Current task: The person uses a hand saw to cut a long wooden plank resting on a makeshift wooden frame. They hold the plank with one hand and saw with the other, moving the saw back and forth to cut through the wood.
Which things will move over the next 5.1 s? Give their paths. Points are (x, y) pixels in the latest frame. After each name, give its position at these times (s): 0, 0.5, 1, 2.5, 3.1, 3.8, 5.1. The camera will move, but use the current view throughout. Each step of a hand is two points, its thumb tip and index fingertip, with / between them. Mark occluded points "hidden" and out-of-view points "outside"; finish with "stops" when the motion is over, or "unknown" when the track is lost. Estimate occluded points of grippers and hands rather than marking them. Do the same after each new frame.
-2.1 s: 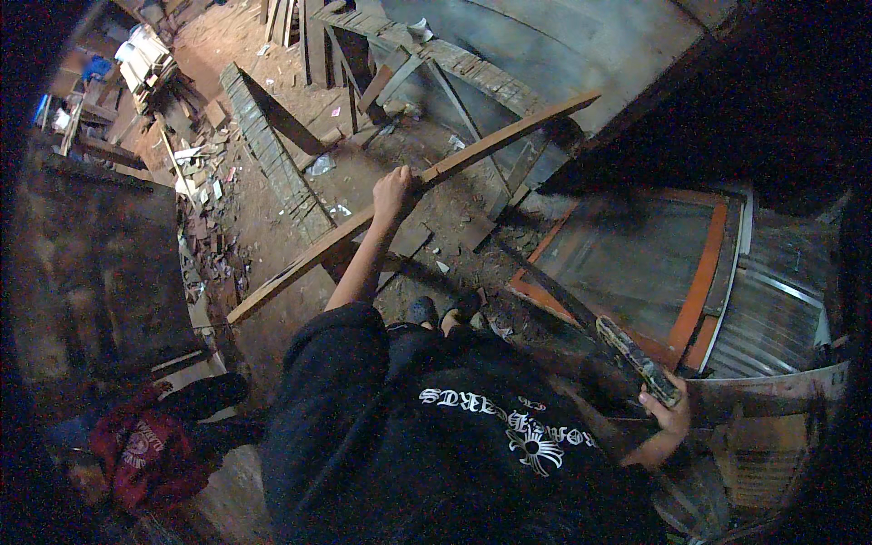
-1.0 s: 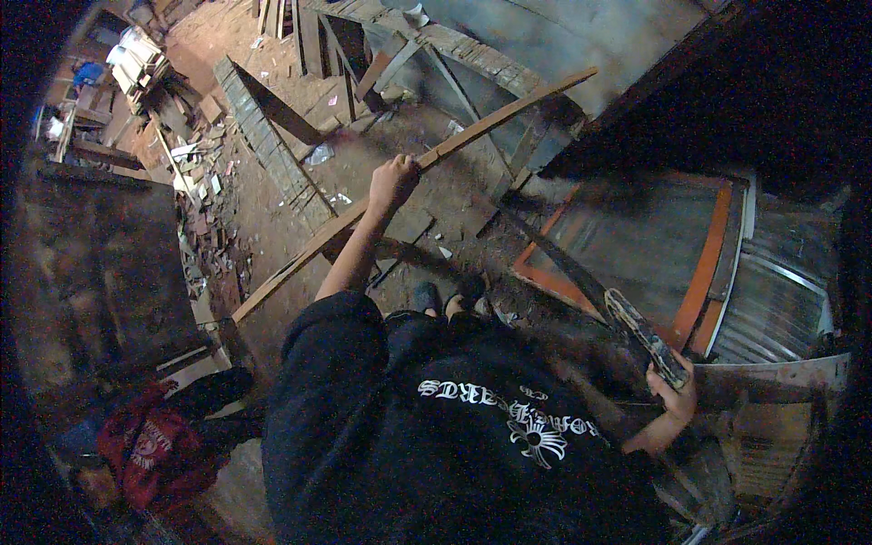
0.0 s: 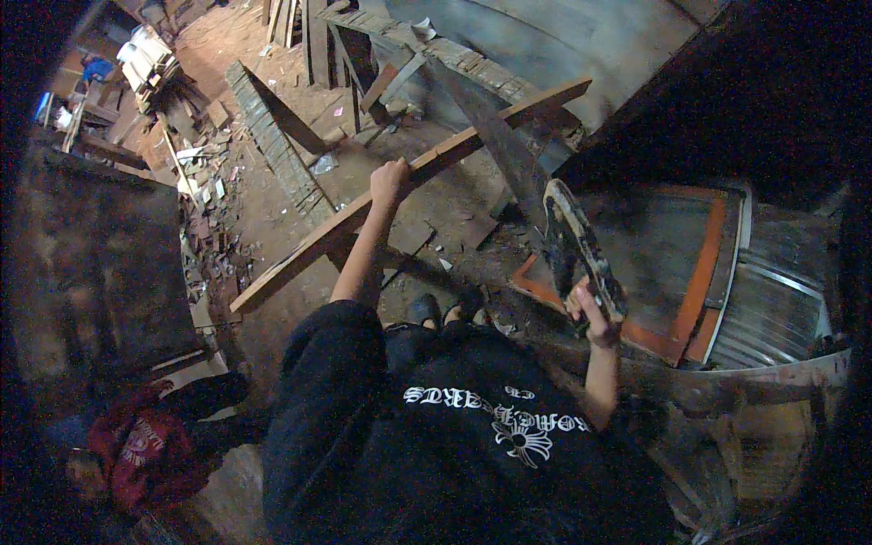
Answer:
hand saw: (537, 198) (483, 187) (481, 189) (468, 186) (468, 167) (447, 151) (432, 140)
right hand: (574, 297)/(579, 290) (515, 279)/(517, 270) (518, 274)/(520, 262) (533, 262)/(521, 259) (516, 245)/(515, 242) (490, 211)/(490, 211) (471, 196)/(471, 199)

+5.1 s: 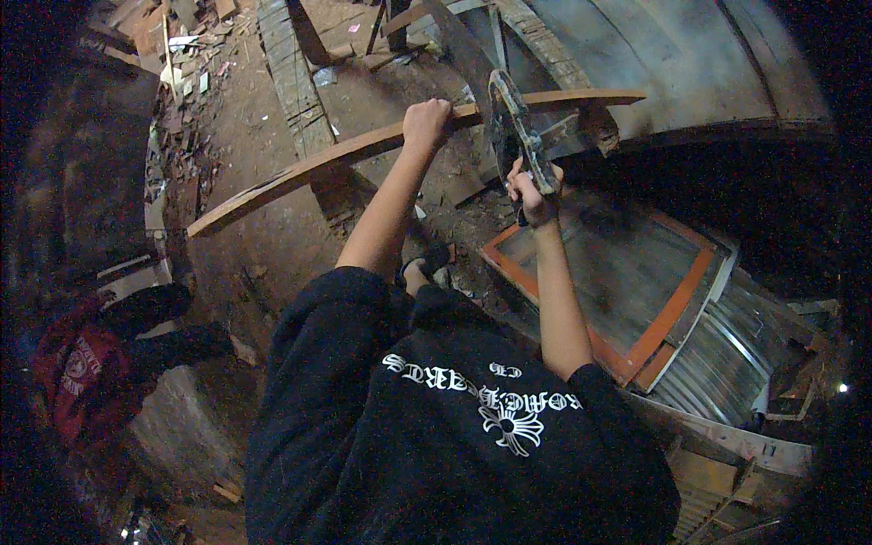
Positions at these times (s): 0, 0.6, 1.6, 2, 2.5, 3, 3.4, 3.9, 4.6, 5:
long wooden plank: (461, 114) (461, 118) (463, 117) (463, 115) (464, 118) (458, 113) (465, 120) (466, 143) (454, 148) (460, 144)
hand saw: (492, 95) (493, 90) (495, 91) (491, 95) (496, 120) (511, 130) (522, 155) (549, 167) (497, 181) (472, 189)
left hand: (443, 116)/(439, 117) (443, 118)/(441, 119) (443, 117)/(441, 116) (444, 115)/(442, 114) (446, 120)/(444, 119) (444, 109)/(440, 108) (444, 121)/(441, 118) (441, 155)/(442, 138) (442, 131)/(425, 142) (432, 129)/(418, 143)
right hand: (515, 173)/(513, 177) (521, 168)/(520, 168) (515, 167)/(517, 164) (508, 173)/(507, 167) (514, 213)/(514, 207) (549, 214)/(548, 215) (552, 271)/(553, 258) (596, 283)/(573, 259) (548, 269)/(522, 265) (519, 290)/(511, 281)

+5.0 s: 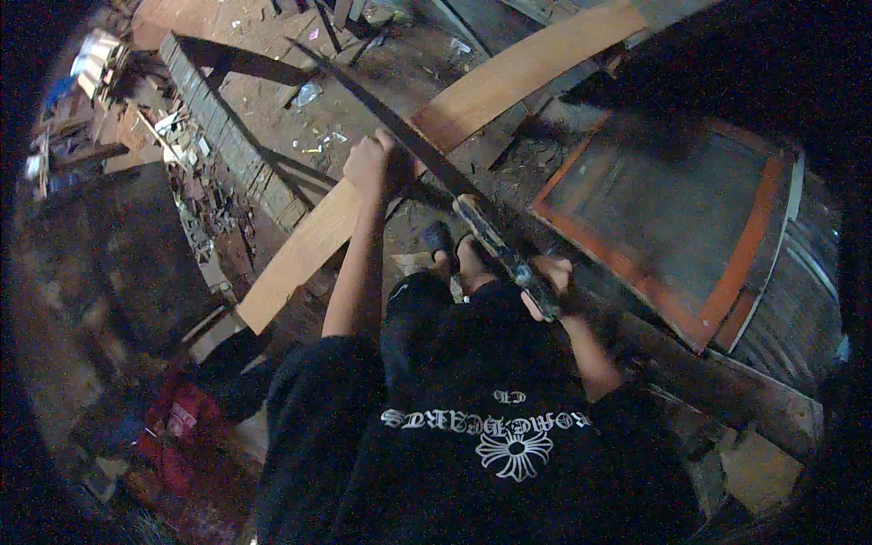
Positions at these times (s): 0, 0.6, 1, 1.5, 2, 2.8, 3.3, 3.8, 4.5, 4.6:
long wooden plank: (422, 132) (425, 130) (406, 150) (402, 157) (411, 147) (415, 138) (414, 136) stops
hand saw: (452, 183) (459, 184) (432, 154) (427, 156) (457, 148) (510, 188) (508, 169) (494, 159) (491, 151) (490, 149)
left hand: (381, 133)/(377, 152) (390, 149)/(378, 150) (385, 147)/(377, 149) (391, 148)/(379, 148) (382, 143)/(380, 148) (385, 137)/(380, 139) (383, 130)/(381, 143) (383, 133)/(382, 144) (382, 125)/(384, 140) (382, 124)/(383, 139)
right hand: (541, 287)/(532, 275) (557, 293)/(560, 279) (526, 255)/(515, 253) (535, 256)/(528, 258) (567, 225)/(540, 243) (568, 297)/(561, 284) (573, 292)/(571, 285) (556, 279)/(555, 273) (560, 270)/(547, 261) (568, 265)/(547, 260)

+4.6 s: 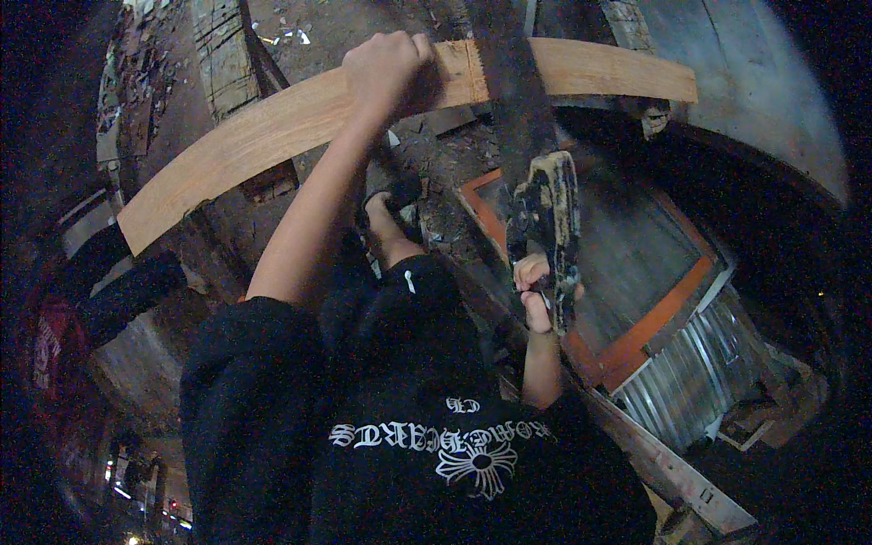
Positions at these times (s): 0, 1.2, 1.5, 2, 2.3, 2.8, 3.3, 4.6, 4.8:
long wooden plank: (450, 74) (447, 74) (450, 74) (447, 76) (452, 72) (422, 59) (420, 49) stops
hand saw: (526, 138) (508, 142) (510, 108) (507, 113) (519, 146) (492, 162) (439, 116) (443, 144) (438, 148)
left hand: (415, 39)/(399, 56) (416, 41)/(400, 57) (423, 39)/(406, 57) (420, 44)/(402, 57) (424, 41)/(407, 55) (388, 34)/(372, 46) (366, 36)/(345, 51) stops
right hand: (557, 298)/(529, 280) (515, 298)/(519, 291) (556, 247)/(517, 248) (556, 226)/(521, 214) (552, 276)/(518, 272) (536, 285)/(514, 277) (487, 277)/(495, 251) (515, 301)/(510, 285) (515, 304)/(509, 285)

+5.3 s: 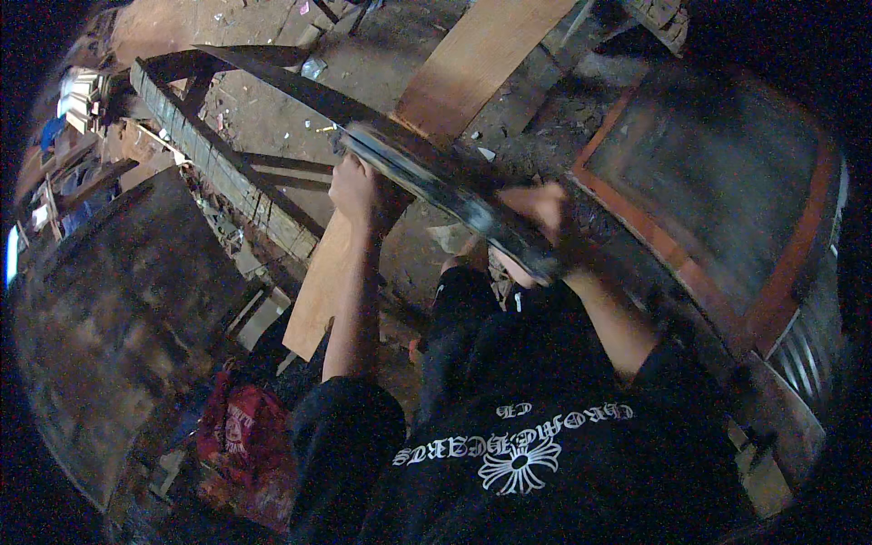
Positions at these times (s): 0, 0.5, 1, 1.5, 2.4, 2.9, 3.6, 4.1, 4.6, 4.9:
long wooden plank: (410, 114) (408, 118) (412, 117) (411, 120) (421, 109) (407, 149) (416, 131) stops
hand saw: (388, 143) (429, 174) (475, 207) (478, 207) (461, 181) (487, 181) (518, 127) (505, 124) (521, 143) (476, 119)
left hand: (385, 157)/(375, 165) (369, 149)/(361, 157) (354, 147)/(352, 161) (356, 149)/(356, 160) (361, 149)/(358, 156) (370, 154)/(361, 158) (378, 137)/(377, 146) (373, 130)/(378, 143) (371, 133)/(379, 144) (366, 132)/(378, 147)
right hand: (495, 246)/(491, 220) (549, 297)/(546, 268) (595, 329)/(589, 308) (601, 327)/(604, 307) (588, 300)/(585, 272) (596, 303)/(601, 280) (641, 281)/(614, 247) (624, 229)/(591, 254) (630, 258)/(585, 246) (603, 201)/(577, 214)

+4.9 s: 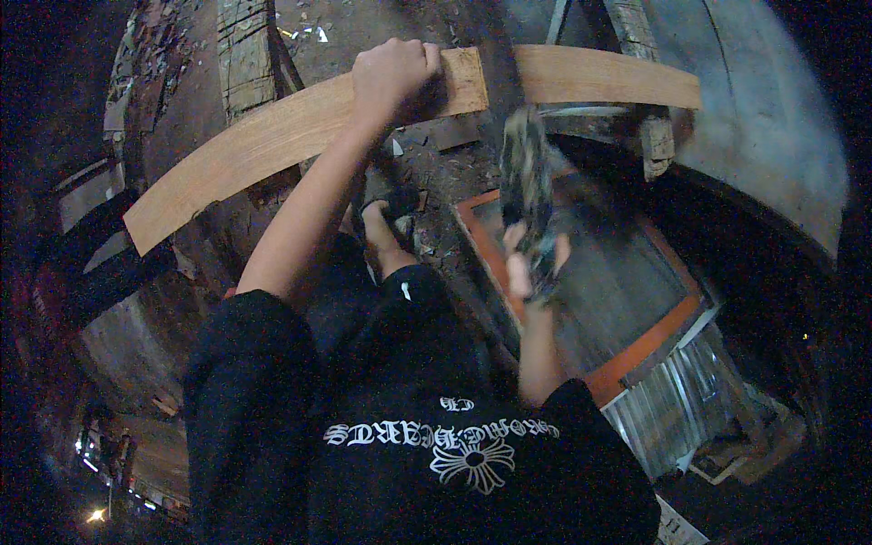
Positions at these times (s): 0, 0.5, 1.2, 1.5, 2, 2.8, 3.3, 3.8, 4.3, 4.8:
long wooden plank: (455, 82) (452, 70) (462, 68) (461, 66) (450, 72) (449, 40) (444, 75) (452, 55) (447, 58) (457, 55)
hand saw: (512, 116) (511, 158) (540, 156) (548, 134) (545, 148) (639, 138) (617, 145) (534, 155) (494, 139) (494, 141)
left hand: (429, 47)/(409, 66) (427, 47)/(408, 49) (436, 37)/(416, 49) (432, 42)/(418, 49) (430, 43)/(408, 61) (429, 44)/(415, 30) (410, 91)/(423, 64) (405, 71)/(419, 38) (434, 49)/(412, 27) (430, 18)/(410, 20)
right hand: (561, 236)/(531, 233) (541, 274)/(515, 261) (577, 289)/(548, 283) (561, 293)/(555, 282) (555, 317)/(562, 291) (607, 329)/(622, 301) (609, 325)/(607, 303) (543, 319)/(524, 279) (505, 267)/(485, 241) (451, 255)/(463, 243)

